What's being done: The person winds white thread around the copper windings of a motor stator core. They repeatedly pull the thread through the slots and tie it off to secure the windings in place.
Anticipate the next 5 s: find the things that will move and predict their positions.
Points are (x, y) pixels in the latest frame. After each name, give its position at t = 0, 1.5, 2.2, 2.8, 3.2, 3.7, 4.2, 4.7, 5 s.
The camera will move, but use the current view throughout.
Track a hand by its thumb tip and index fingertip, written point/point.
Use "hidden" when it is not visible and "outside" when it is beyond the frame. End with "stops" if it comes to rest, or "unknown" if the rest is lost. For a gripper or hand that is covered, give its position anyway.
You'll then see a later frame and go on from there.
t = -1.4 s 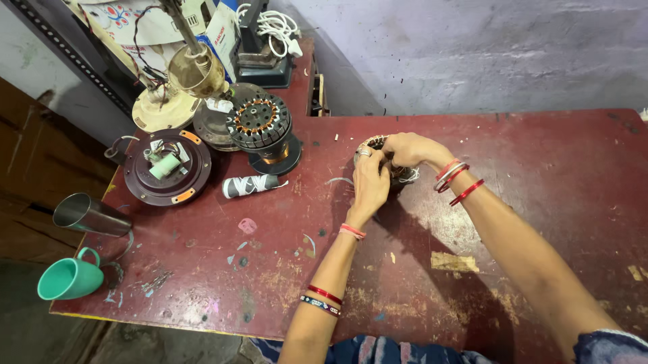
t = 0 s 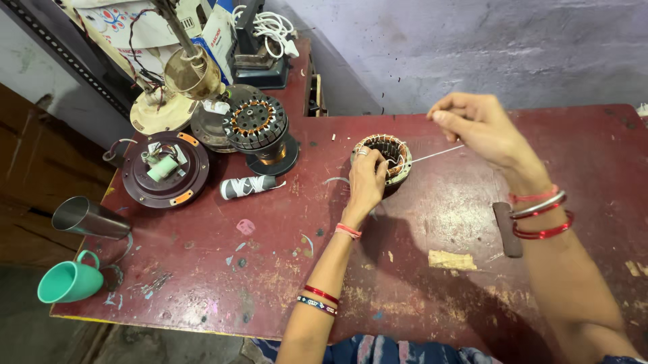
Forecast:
white binding thread: (425, 157) (406, 186) (464, 156) (403, 171) (401, 171) (402, 172) (400, 173) (400, 170) (410, 174)
left hand: (386, 163)/(380, 164) (389, 162)/(384, 164) (389, 162)/(385, 163) (389, 161)/(386, 163) (390, 162)/(385, 163) (391, 162)/(387, 163) (391, 163)/(388, 162) (394, 166)/(392, 165) (396, 174)/(394, 160)
right hand: (437, 118)/(430, 119) (414, 186)/(408, 190) (520, 107)/(520, 98) (394, 183)/(410, 159) (403, 176)/(407, 175) (405, 172)/(405, 164) (403, 174)/(403, 175) (406, 169)/(402, 169) (415, 166)/(412, 167)

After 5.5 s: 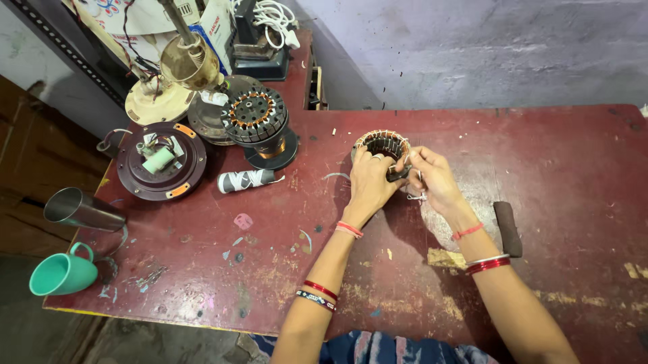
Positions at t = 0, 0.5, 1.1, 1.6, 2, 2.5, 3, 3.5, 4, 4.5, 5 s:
white binding thread: (413, 174) (406, 173) (417, 173) (417, 171) (418, 169) (418, 172) (422, 164) (429, 153) (445, 165) (441, 158) (471, 158)
left hand: (403, 181)/(393, 166) (403, 179)/(393, 165) (407, 183)/(393, 171) (402, 168)/(392, 166) (407, 179)/(390, 169) (405, 181)/(390, 169) (401, 168)/(399, 163) (397, 159)/(393, 158) stops
right hand: (414, 151)/(408, 161) (404, 163)/(401, 169) (417, 144)/(413, 150) (419, 146)/(414, 149) (419, 146)/(414, 149) (419, 146)/(413, 151) (424, 148)/(421, 151) (449, 150)/(446, 146) (522, 152)/(518, 139) (463, 176)/(474, 171) (539, 163)/(539, 157)

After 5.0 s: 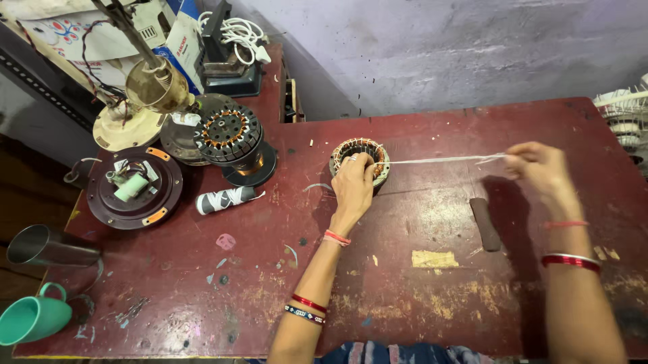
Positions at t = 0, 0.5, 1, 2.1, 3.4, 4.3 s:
white binding thread: (446, 160) (457, 155) (457, 156) (417, 171) (388, 177) (382, 171)
right hand: (510, 159)/(509, 153) (543, 145)/(549, 142) (548, 150)/(553, 146) (455, 168)/(455, 156) (395, 181)/(398, 177) (377, 178)/(387, 168)

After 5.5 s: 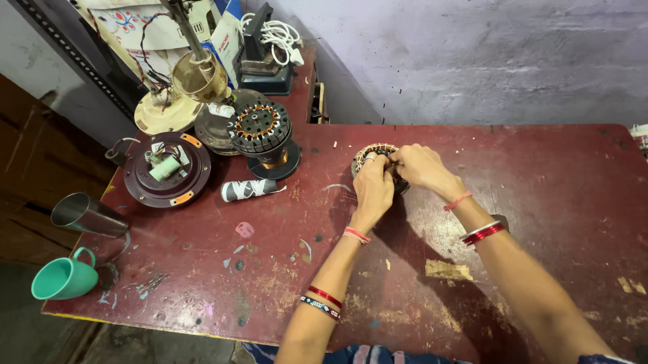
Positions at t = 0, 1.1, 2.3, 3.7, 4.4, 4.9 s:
white binding thread: (393, 163) (395, 160) (399, 161) (438, 183) (402, 178) (409, 185)
left hand: (387, 170)/(387, 165) (390, 168)/(387, 168) (388, 170)/(386, 166) (396, 168)/(391, 168) stops
right hand: (401, 167)/(394, 164) (397, 155)/(392, 147) (406, 151)/(397, 133) (491, 173)/(475, 162) (406, 183)/(410, 180) (414, 186)/(409, 189)

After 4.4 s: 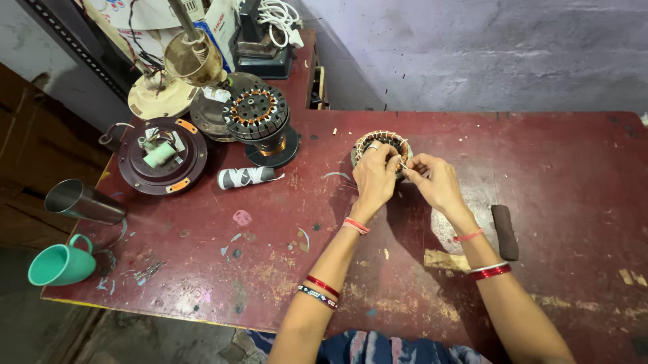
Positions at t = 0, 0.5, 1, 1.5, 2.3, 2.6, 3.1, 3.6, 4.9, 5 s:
white binding thread: (403, 166) (409, 173) (413, 173) (413, 178) (411, 150) (403, 144) (411, 152) (408, 154) (403, 167) (404, 167)
left hand: (398, 157)/(394, 156) (401, 158)/(398, 158) (389, 153)/(395, 150) (411, 181)/(394, 150) (408, 179)/(399, 162) (407, 180)/(399, 162) (415, 178)/(400, 162) (397, 177)/(394, 171) (388, 168)/(391, 160) (391, 166)/(390, 161)
right hand: (407, 171)/(410, 168) (415, 175)/(409, 177) (424, 177)/(418, 181) (423, 183)/(421, 185) (427, 140)/(421, 138) (406, 135)/(402, 134) (417, 146)/(417, 146) (417, 148)/(420, 148) (417, 166)/(418, 167) (416, 165)/(419, 166)

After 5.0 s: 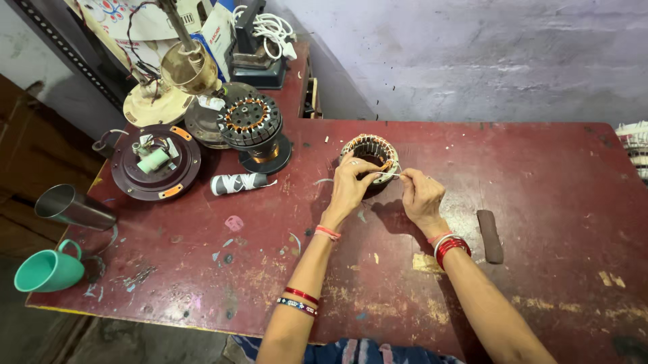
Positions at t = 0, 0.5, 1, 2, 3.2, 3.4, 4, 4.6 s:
white binding thread: (391, 175) (405, 187) (405, 187) (408, 179) (386, 183) (386, 183) (383, 182) (381, 178)
right hand: (403, 173)/(405, 174) (459, 177)/(458, 168) (430, 186)/(435, 178) (433, 187)/(436, 176) (393, 196)/(392, 192) (394, 197)/(395, 194) (390, 195)/(391, 192) (380, 196)/(382, 193)

